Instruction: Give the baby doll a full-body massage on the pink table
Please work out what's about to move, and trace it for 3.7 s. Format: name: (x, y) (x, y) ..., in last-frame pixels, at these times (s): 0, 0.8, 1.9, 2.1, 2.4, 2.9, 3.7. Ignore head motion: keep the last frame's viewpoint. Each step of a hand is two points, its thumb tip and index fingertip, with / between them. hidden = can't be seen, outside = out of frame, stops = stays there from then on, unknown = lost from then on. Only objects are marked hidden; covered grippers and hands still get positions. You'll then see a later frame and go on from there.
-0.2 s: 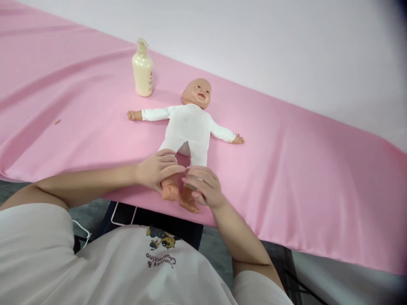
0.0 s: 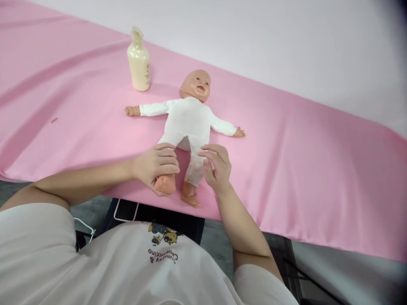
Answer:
left hand: (172, 194)/(179, 176) (171, 198)/(167, 200) (175, 194)/(180, 192) (175, 192)/(181, 192) (175, 192)/(181, 193) (174, 192)/(169, 194) (174, 188)/(173, 199)
right hand: (205, 160)/(196, 155) (199, 149)/(212, 134) (199, 187)/(183, 170) (190, 195)/(181, 176) (183, 194)/(186, 183) (203, 192)/(195, 188) (183, 182)/(177, 185)

